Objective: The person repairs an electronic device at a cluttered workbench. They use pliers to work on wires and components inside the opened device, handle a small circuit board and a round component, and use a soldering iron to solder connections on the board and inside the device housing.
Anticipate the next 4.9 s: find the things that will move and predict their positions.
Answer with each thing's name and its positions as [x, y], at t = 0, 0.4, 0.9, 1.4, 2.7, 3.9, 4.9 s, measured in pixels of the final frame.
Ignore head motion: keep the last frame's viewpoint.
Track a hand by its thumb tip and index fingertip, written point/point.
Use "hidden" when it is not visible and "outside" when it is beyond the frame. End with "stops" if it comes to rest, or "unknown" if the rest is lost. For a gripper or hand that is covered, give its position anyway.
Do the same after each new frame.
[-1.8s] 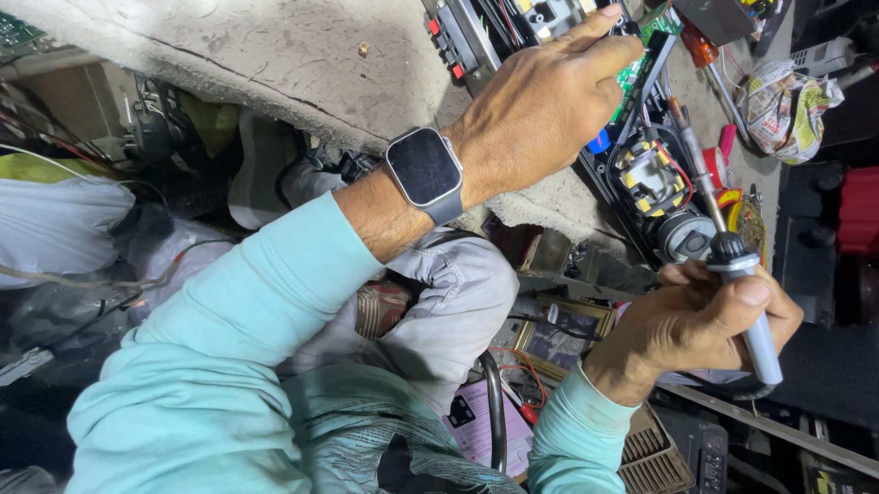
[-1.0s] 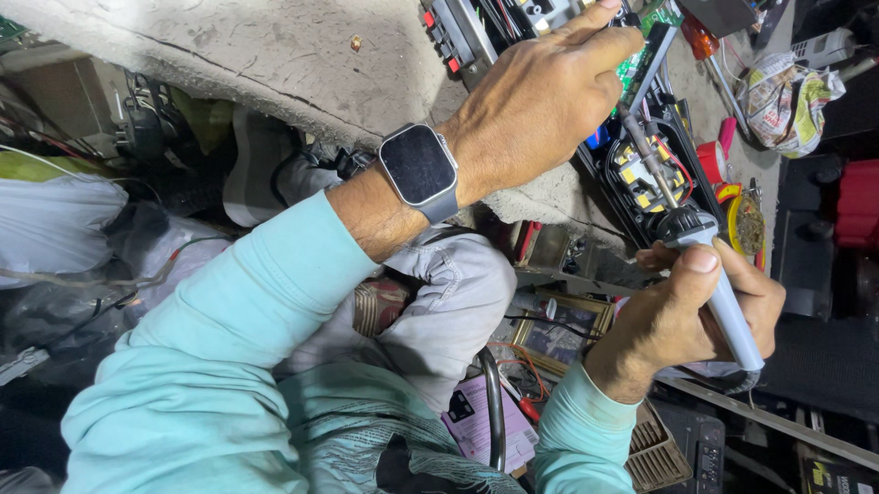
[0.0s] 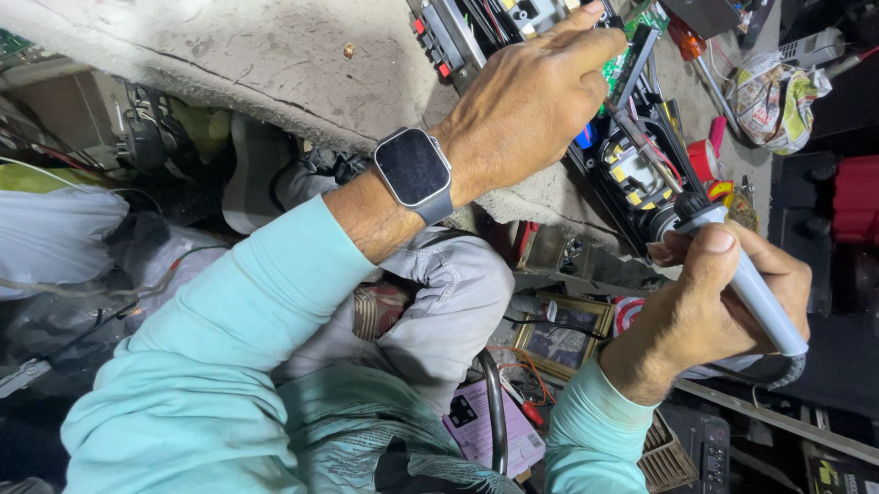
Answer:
grey soldering iron: [702, 220] [722, 235] [692, 226] [693, 222] [706, 233] [723, 59] [720, 61]
left hand: [584, 86]/[580, 81] [588, 78]/[594, 65] [583, 93]/[573, 89] [589, 84]/[586, 79] [591, 77]/[614, 40] [590, 87]/[596, 62] [573, 113]/[599, 96]
right hand: [722, 230]/[726, 241] [750, 252]/[748, 253] [720, 246]/[723, 248] [719, 241]/[725, 244] [737, 252]/[745, 260] [623, 99]/[716, 61] [622, 95]/[714, 72]

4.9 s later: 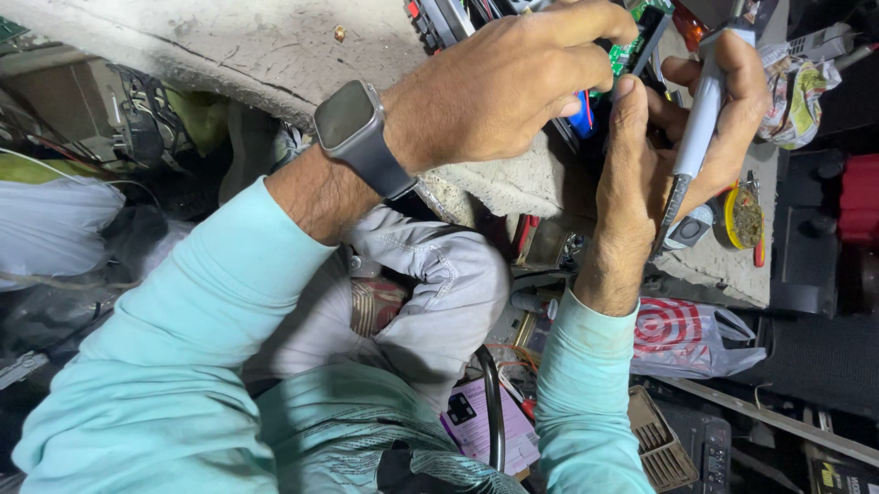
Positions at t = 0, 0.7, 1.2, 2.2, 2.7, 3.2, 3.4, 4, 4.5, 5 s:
grey soldering iron: [728, 41] [726, 41] [725, 45] [756, 75] [758, 60] [809, 184] [776, 234] [741, 258] [732, 225] [782, 250]
green circuit board with black faceplate: [630, 52] [631, 51] [628, 58] [644, 56] [639, 55] [627, 67] [625, 68] [630, 70] [630, 69] [627, 78]
left hand: [572, 97]/[600, 79] [590, 81]/[605, 61] [593, 75]/[604, 65] [597, 97]/[613, 71] [605, 90]/[602, 77] [596, 76]/[600, 71] [595, 77]/[597, 75] [593, 74]/[598, 76] [597, 75]/[599, 77] [584, 85]/[579, 86]
right hand: [624, 80]/[722, 53] [629, 77]/[718, 54] [629, 82]/[720, 59] [620, 109]/[740, 107] [615, 101]/[745, 89] [689, 187]/[801, 208] [733, 250]/[800, 253] [770, 284]/[771, 279] [769, 248]/[772, 249] [807, 288]/[807, 276]

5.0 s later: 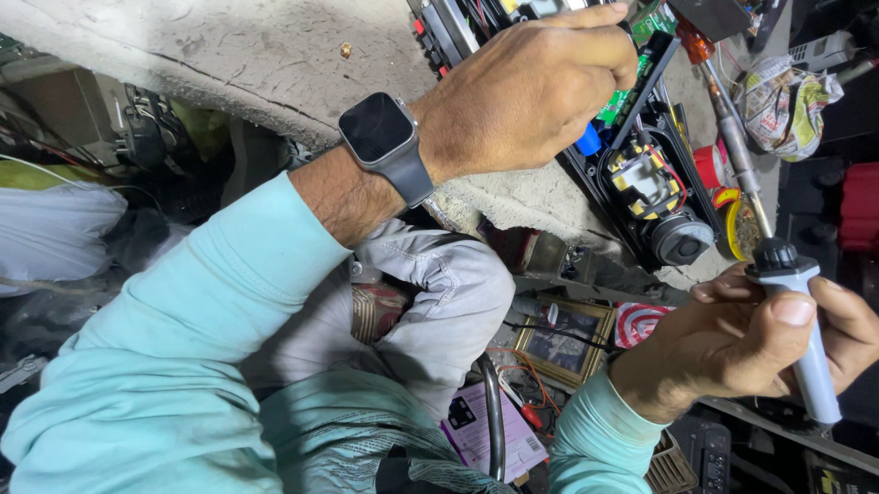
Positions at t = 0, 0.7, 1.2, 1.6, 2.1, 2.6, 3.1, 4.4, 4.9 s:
grey soldering iron: [782, 268] [772, 82] [770, 72] [759, 82] [761, 108] [779, 163] [781, 278] [709, 235] [713, 235]
left hand: [583, 103]/[579, 103] [599, 111]/[591, 107] [589, 93]/[600, 87] [591, 94]/[605, 79] [589, 101]/[597, 88] [589, 91]/[597, 85] [585, 92]/[597, 90] [582, 91]/[603, 83] [586, 86]/[596, 86]
right hand: [806, 308]/[807, 294] [622, 143]/[746, 110] [626, 131]/[759, 100] [617, 122]/[742, 114] [626, 138]/[745, 134] [670, 179]/[780, 189] [824, 327]/[814, 295] [758, 254]/[748, 251] [760, 254]/[748, 250]

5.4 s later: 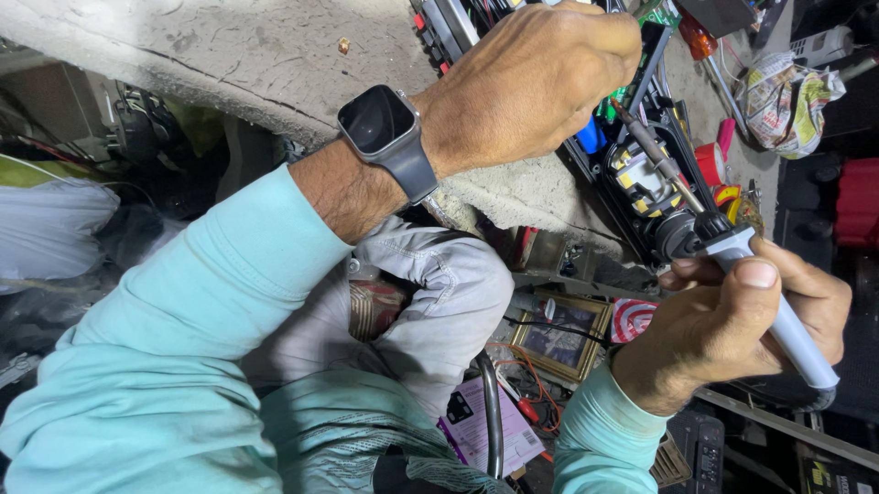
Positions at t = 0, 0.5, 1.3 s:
right hand: [772, 258]/[754, 252] [759, 254]/[752, 245] [753, 254]/[746, 249]

